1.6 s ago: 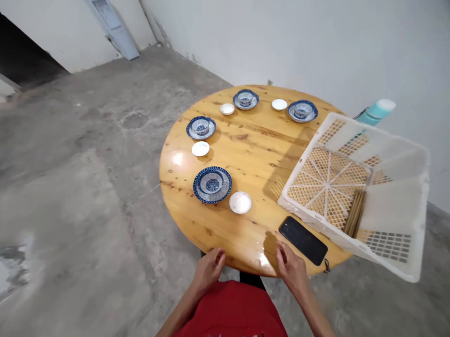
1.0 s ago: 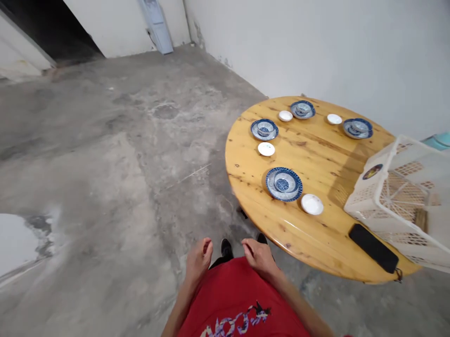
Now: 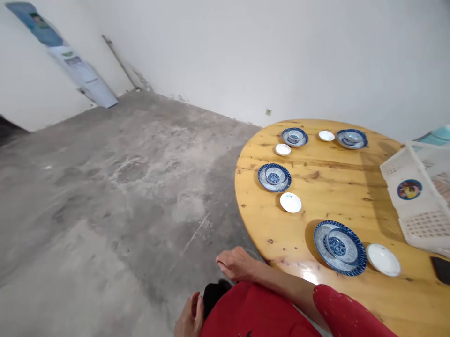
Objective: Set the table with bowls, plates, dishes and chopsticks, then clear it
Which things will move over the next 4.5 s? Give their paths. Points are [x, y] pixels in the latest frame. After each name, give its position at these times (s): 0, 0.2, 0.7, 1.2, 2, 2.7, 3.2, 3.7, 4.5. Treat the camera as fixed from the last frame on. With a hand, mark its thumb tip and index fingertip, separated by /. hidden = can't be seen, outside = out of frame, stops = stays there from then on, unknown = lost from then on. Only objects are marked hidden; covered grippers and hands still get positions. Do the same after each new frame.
left hand: [199, 299]/[200, 294] [193, 268]/[195, 265] [173, 190]/[176, 192] [203, 153]/[205, 155] [221, 117]/[221, 121] [257, 109]/[257, 113] [288, 104]/[285, 107] [335, 109]/[332, 113] [354, 121]/[350, 124]
right hand: [221, 266]/[220, 266] [212, 245]/[212, 246] [193, 188]/[193, 189] [208, 150]/[207, 153] [229, 117]/[228, 118] [256, 110]/[255, 111] [279, 109]/[278, 110] [320, 114]/[318, 118] [344, 128]/[340, 130]

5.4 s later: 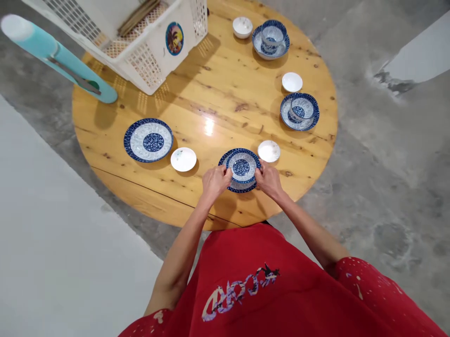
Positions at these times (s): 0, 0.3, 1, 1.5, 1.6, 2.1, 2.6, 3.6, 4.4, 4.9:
blue patterned bowl: [241, 168] [241, 169] [241, 167] [256, 197] [259, 200] [343, 223] [368, 201] [305, 103] [295, 109] [298, 109]
left hand: [228, 170]/[229, 180] [229, 171]/[228, 183] [232, 168]/[232, 174] [244, 195]/[246, 194] [249, 199]/[251, 197] [341, 223]/[336, 224] [370, 198]/[361, 196] [306, 103]/[294, 101] [299, 108]/[285, 107] [299, 107]/[293, 111]
right hand: [257, 169]/[255, 166] [256, 170]/[256, 160] [253, 172]/[251, 174] [270, 205]/[266, 206] [275, 208]/[270, 208] [366, 233]/[352, 226] [388, 207]/[377, 209] [325, 94]/[320, 100] [311, 100]/[303, 94] [314, 100]/[312, 105]

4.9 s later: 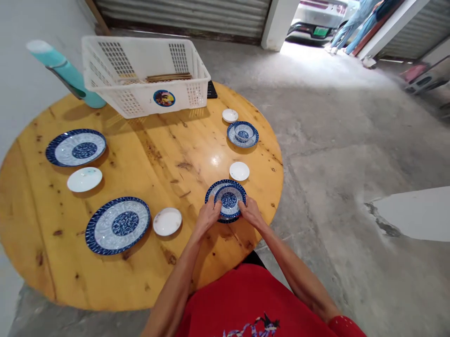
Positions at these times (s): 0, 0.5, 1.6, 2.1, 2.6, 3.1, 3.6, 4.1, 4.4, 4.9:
blue patterned bowl: [229, 199] [267, 222] [316, 171] [278, 132] [248, 124] [243, 127] [242, 128] [252, 127] [268, 128] [282, 133]
left hand: [219, 199]/[220, 199] [257, 219]/[257, 211] [311, 169]/[303, 169] [274, 133]/[269, 136] [244, 128]/[240, 135] [242, 130]/[233, 133] [241, 127]/[236, 135] [252, 124]/[243, 130] [268, 125]/[258, 132] [280, 132]/[272, 135]

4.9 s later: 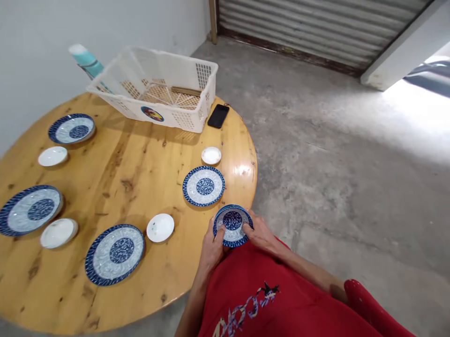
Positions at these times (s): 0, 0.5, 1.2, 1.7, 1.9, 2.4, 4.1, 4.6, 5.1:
blue patterned bowl: [233, 224] [261, 204] [305, 161] [294, 126] [282, 107] [228, 49] [128, 99] [131, 95] [131, 95]
left hand: [224, 223]/[223, 215] [253, 203]/[249, 198] [301, 159]/[291, 157] [287, 123]/[280, 121] [276, 105]/[268, 106] [226, 48]/[219, 57] unknown
right hand: [245, 223]/[239, 213] [273, 203]/[264, 194] [313, 159]/[302, 156] [299, 124]/[291, 128] [287, 106]/[283, 111] [235, 47]/[232, 51] [135, 98]/[135, 101] [133, 75]/[135, 79] unknown

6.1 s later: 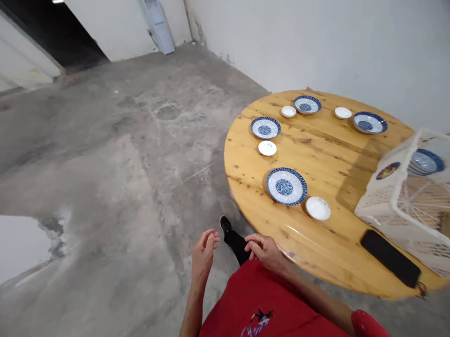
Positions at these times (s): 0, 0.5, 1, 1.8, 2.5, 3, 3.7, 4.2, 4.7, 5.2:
blue patterned plate: [369, 123] [369, 123] [369, 123] [369, 123] [369, 123] [369, 123] [369, 123] [369, 123] [369, 122] [357, 98]
left hand: [215, 233]/[216, 233] [162, 189]/[164, 197] [167, 124]/[168, 130] [196, 84]/[195, 91] [248, 66]/[247, 73] [286, 65]/[285, 72] [331, 70]/[327, 76] [367, 101]/[362, 101] [368, 113]/[364, 115] [362, 88]/[359, 91]
right hand: [249, 244]/[244, 243] [212, 160]/[208, 160] [210, 130]/[208, 130] [226, 82]/[224, 82] [260, 65]/[261, 65] [275, 67]/[277, 68] [303, 74]/[301, 80] [309, 76]/[304, 85] [314, 78]/[309, 86] [316, 80]/[313, 87]

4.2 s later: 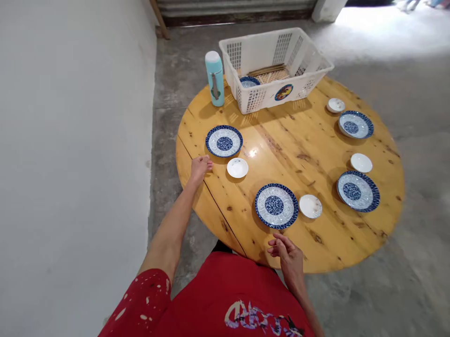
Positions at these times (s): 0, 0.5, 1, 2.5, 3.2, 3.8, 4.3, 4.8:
blue patterned plate: [224, 141] [222, 139] [240, 152] [274, 203] [273, 245] outside [412, 299] [388, 218]
left hand: [208, 155]/[210, 160] [212, 148]/[213, 150] [225, 160]/[224, 162] [265, 193]/[259, 195] [263, 228]/[255, 231] [380, 329]/[367, 329] [406, 286]/[392, 291] [377, 213]/[372, 220]
right hand: [276, 239]/[272, 236] [265, 230]/[262, 230] [283, 211]/[277, 210] [291, 216]/[288, 217] [291, 267]/[285, 268] outside outside [426, 230]/[420, 237]

